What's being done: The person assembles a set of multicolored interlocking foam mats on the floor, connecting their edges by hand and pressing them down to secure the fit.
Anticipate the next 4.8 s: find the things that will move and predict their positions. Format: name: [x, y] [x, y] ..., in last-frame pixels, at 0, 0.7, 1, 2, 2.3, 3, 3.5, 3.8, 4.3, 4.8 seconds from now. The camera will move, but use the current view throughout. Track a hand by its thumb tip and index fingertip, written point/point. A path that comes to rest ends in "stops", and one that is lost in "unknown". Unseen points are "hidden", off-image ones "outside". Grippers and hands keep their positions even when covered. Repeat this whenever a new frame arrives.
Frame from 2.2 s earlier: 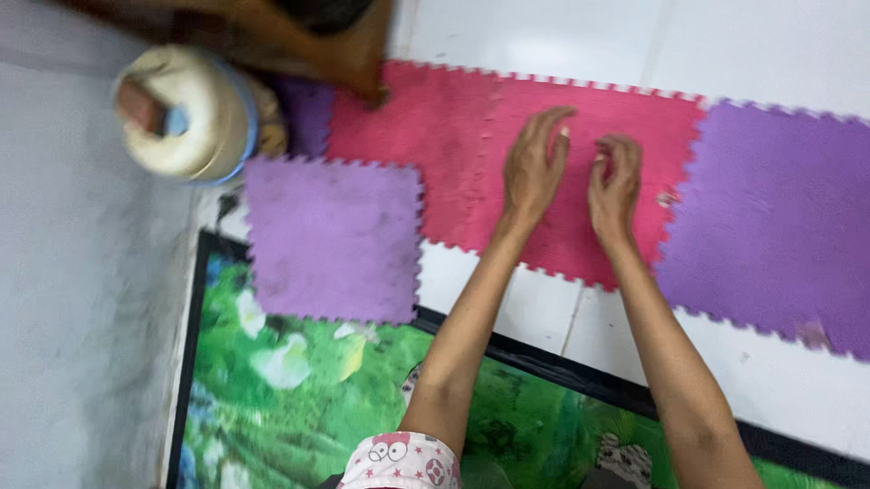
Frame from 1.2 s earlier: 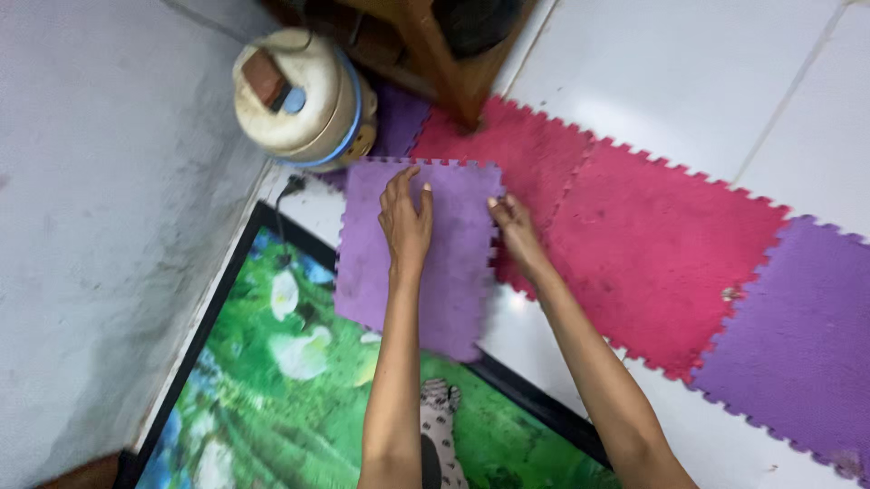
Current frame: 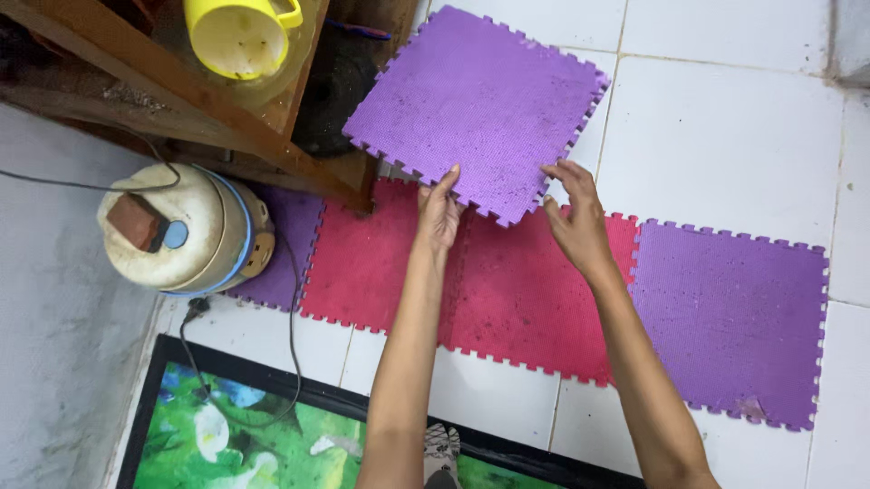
purple foam mat: [476, 113] [483, 129] [492, 123] [473, 108] [474, 117] [453, 120] [449, 123] stops
left hand: [457, 170]/[456, 165] [477, 178]/[476, 177] [469, 178]/[470, 190] [416, 179]/[407, 171] [412, 179]/[399, 170] [419, 192]/[397, 175] [410, 185]/[388, 178] [415, 184]/[389, 168] [414, 179]/[386, 167] [416, 173]/[382, 164]
right hand: [548, 199]/[544, 167] [560, 215]/[573, 199] [551, 196]/[559, 186] [520, 148]/[523, 139] [516, 155]/[521, 149] [478, 159]/[483, 151] [478, 163]/[485, 158] [475, 162]/[487, 153] [472, 166]/[477, 166] [474, 160]/[473, 160]

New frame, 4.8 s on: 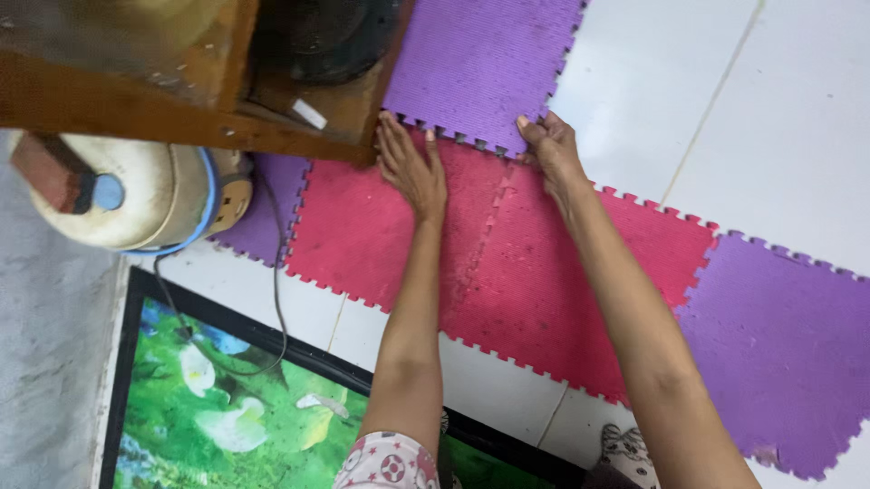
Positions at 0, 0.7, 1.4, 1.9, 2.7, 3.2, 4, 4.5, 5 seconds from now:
purple foam mat: [478, 62] [478, 71] [485, 77] [482, 64] [484, 77] [485, 66] [487, 29] stops
left hand: [433, 132]/[385, 114] [433, 127]/[388, 114] [435, 136]/[385, 116] [429, 130]/[387, 115] [431, 129]/[391, 107] [463, 133]/[391, 109] [451, 130]/[386, 111] [454, 124]/[394, 104] [453, 133]/[399, 113]
right hand: [518, 120]/[516, 117] [508, 125]/[519, 116] [514, 130]/[525, 136] [507, 130]/[529, 139] [508, 131]/[540, 112] [488, 162]/[540, 108] [487, 155]/[473, 111] [453, 172]/[459, 123] [462, 179]/[473, 137]

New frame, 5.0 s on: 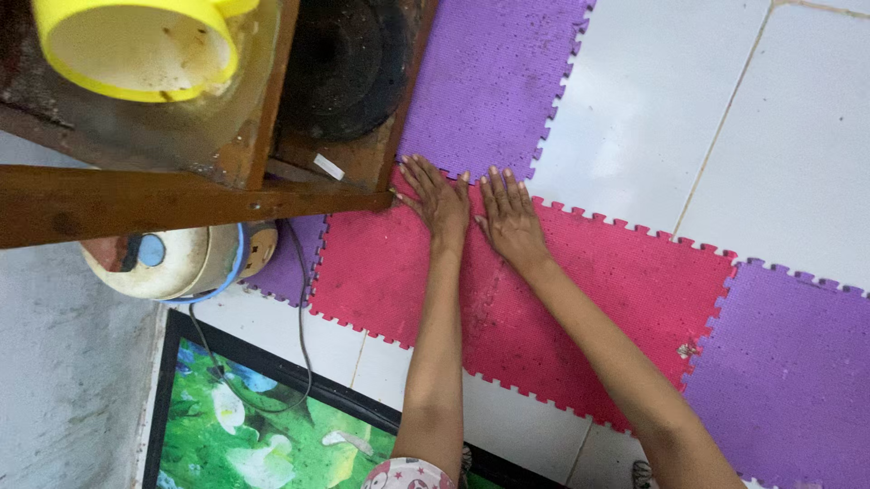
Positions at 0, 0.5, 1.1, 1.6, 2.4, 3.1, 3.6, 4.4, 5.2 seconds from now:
left hand: [465, 173]/[413, 158] [457, 177]/[409, 165] [478, 178]/[402, 158] [473, 168]/[442, 137] [489, 162]/[441, 133] [481, 160]/[424, 143] [472, 151]/[428, 134] [470, 149]/[421, 133] [447, 159]/[406, 147]
right hand: [475, 217]/[484, 177] [477, 206]/[478, 172] [492, 208]/[493, 174] [515, 152]/[545, 110] [537, 127]/[560, 110] [539, 102]/[560, 75] [523, 17]/outside [470, 45]/outside [506, 191]/[519, 156]

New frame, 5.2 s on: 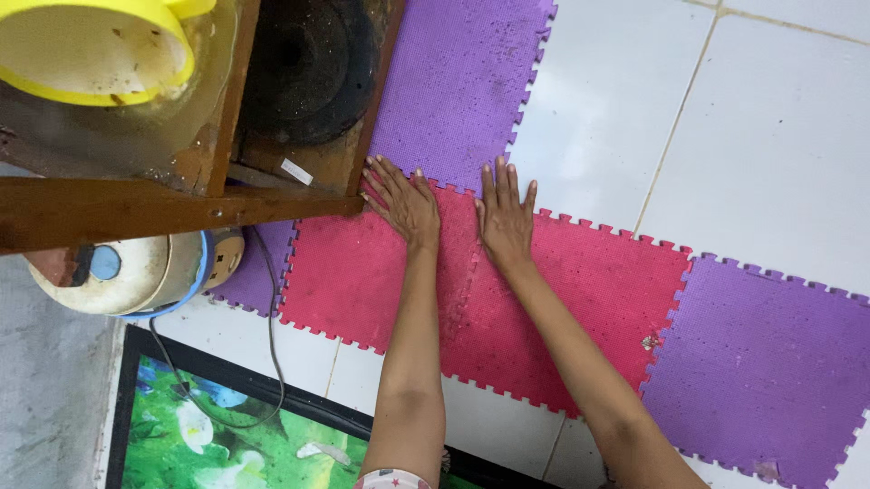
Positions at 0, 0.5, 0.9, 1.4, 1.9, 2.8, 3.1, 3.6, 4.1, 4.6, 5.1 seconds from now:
left hand: [417, 168]/[377, 155] [442, 176]/[371, 155] [447, 177]/[367, 159] [442, 171]/[377, 154] [519, 195]/[494, 159] [671, 292]/[656, 242] [670, 309]/[658, 260] [717, 351]/[718, 309] outside outside outside
right hand: [475, 198]/[487, 164] [474, 202]/[492, 165] [474, 197]/[492, 162] [470, 196]/[489, 162] [515, 238]/[518, 206] [655, 340]/[707, 319] [669, 403]/[726, 392] outside outside outside outside

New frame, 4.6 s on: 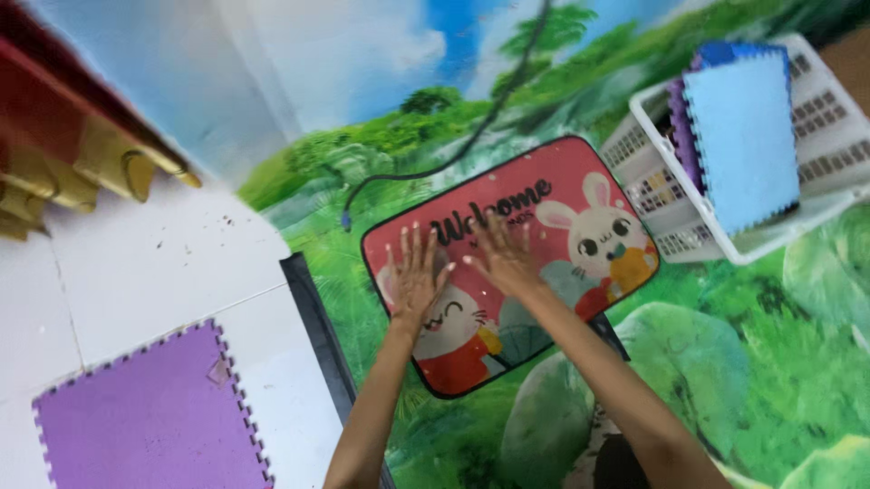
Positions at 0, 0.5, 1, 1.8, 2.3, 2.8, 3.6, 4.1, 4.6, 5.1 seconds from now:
white plastic basket: [761, 152] [761, 152] [573, 114] [681, 143] [674, 158] stops
light blue foam mat: [742, 140] [742, 140] [742, 140] [601, 149] [635, 147] [641, 151] [621, 148] [627, 148] [621, 160] [711, 141]
dark blue foam mat: [727, 54] [727, 54] [727, 54] [727, 54] [727, 54] [727, 54] [568, 93] [602, 100] [587, 109] [698, 103]
peeling light purple foam mat: [681, 136] [681, 136] [681, 136] [681, 136] [681, 136] [513, 151] [512, 166] [522, 165] [520, 171] [533, 147]
stained light purple foam mat: hidden hidden hidden hidden hidden hidden [551, 121] [575, 114] [563, 126] [667, 101]
left hand: [452, 265]/[430, 229] [490, 240]/[471, 201] [482, 234]/[461, 198] [552, 126]/[520, 91] [564, 133]/[549, 105] [518, 159]/[494, 134] [544, 158]/[516, 150] [542, 155]/[514, 143] [523, 150]/[513, 158] [500, 119]/[499, 125]
right hand: [466, 261]/[474, 220] [499, 224]/[509, 190] [527, 196]/[523, 173] [520, 263]/[524, 226] [560, 209]/[565, 175] [549, 183]/[579, 164] [558, 184]/[588, 151] [592, 185]/[601, 160] [556, 205]/[582, 184] [677, 199]/[689, 188]

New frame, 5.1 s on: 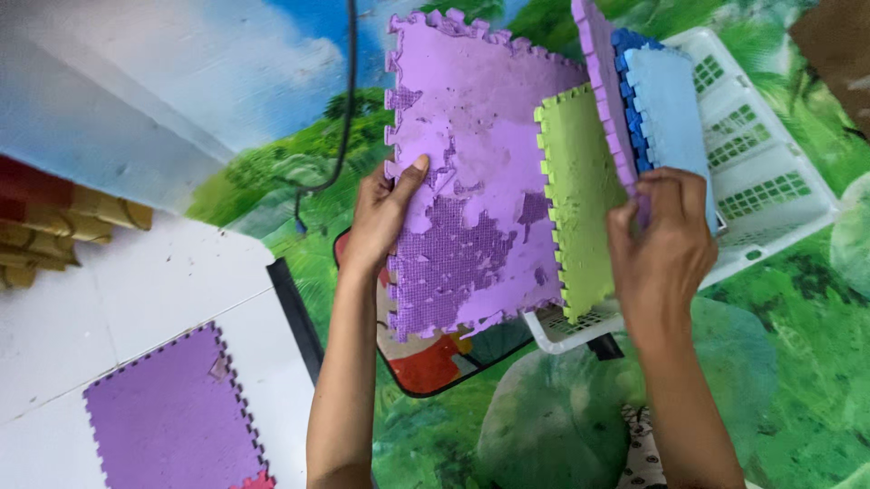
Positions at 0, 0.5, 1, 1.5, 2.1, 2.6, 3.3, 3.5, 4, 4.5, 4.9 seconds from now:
light blue foam mat: [672, 133] [729, 176] [729, 176] [729, 176] hidden hidden hidden hidden hidden hidden hidden
dark blue foam mat: [632, 102] [667, 166] [667, 166] [667, 166] hidden hidden hidden hidden hidden hidden hidden
peeling light purple foam mat: [476, 177] [424, 234] [363, 304] [240, 425] [140, 460] outside outside outside outside outside outside
stained light purple foam mat: [608, 102] [569, 217] [550, 253] [427, 297] [351, 380] [279, 435] [248, 420] [257, 414] [257, 427] [258, 409] [227, 455]
left hand: [423, 162]/[432, 164] [435, 196]/[440, 189] [431, 270]/[428, 245] [272, 354]/[287, 339] [228, 452]/[258, 442] outside outside outside outside outside outside
right hand: [631, 208]/[640, 195] [488, 300]/[489, 226] [518, 185]/[501, 168] [465, 166]/[462, 166] [344, 301]/[357, 264] [301, 388]/[304, 345] [316, 448]/[286, 430] [291, 444]/[267, 422] [226, 405]/[210, 376] [211, 391]/[219, 354] [170, 437]/[192, 404]

